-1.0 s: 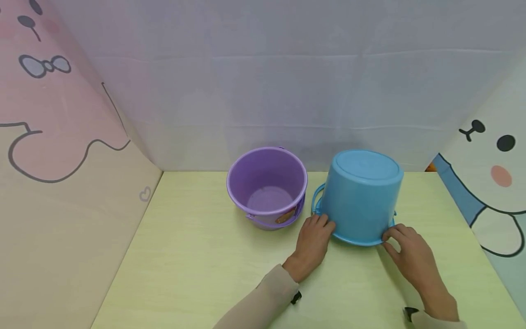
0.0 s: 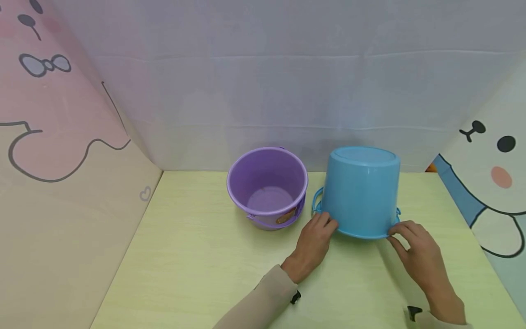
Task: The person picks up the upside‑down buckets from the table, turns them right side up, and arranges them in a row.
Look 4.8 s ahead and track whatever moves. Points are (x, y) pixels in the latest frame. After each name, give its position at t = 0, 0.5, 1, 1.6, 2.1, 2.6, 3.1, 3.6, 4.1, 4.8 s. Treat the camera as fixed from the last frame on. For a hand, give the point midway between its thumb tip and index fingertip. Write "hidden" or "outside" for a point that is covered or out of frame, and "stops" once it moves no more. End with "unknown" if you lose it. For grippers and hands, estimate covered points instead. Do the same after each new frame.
left hand: (330, 228) (331, 226) (333, 223) (334, 221) (334, 217) (335, 213) stops
right hand: (388, 239) (392, 232) (393, 227) (399, 227) (401, 221) (402, 216) (401, 213) (400, 210) (403, 210) (407, 216)

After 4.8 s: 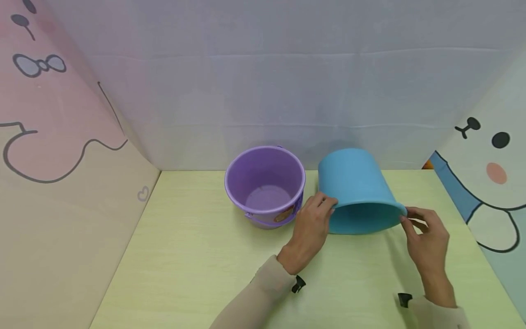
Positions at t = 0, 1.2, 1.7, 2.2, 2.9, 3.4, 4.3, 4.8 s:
blue plastic bucket: (358, 192) (357, 192) (360, 197) (363, 202) (363, 202) (366, 203) (371, 206) (372, 205)
right hand: (404, 212) (392, 223) (402, 219) (409, 215) (402, 222) (408, 217) (415, 211) (416, 213)

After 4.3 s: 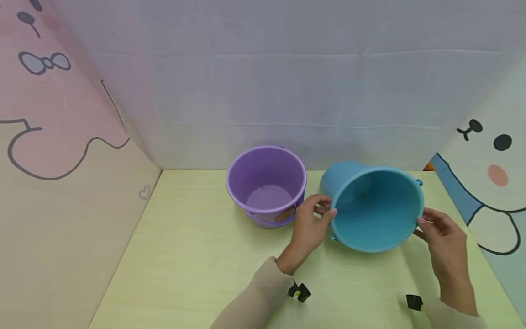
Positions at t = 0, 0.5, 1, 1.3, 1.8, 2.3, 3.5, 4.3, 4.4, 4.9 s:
blue plastic bucket: (372, 207) (373, 205) (373, 202) (372, 200) (372, 197) (371, 193) (364, 188) stops
left hand: (333, 206) (333, 205) (332, 204) (332, 203) (333, 201) (332, 198) (329, 191) stops
right hand: (416, 212) (417, 214) (419, 207) (417, 205) (416, 203) (411, 196) (406, 185) (403, 180) stops

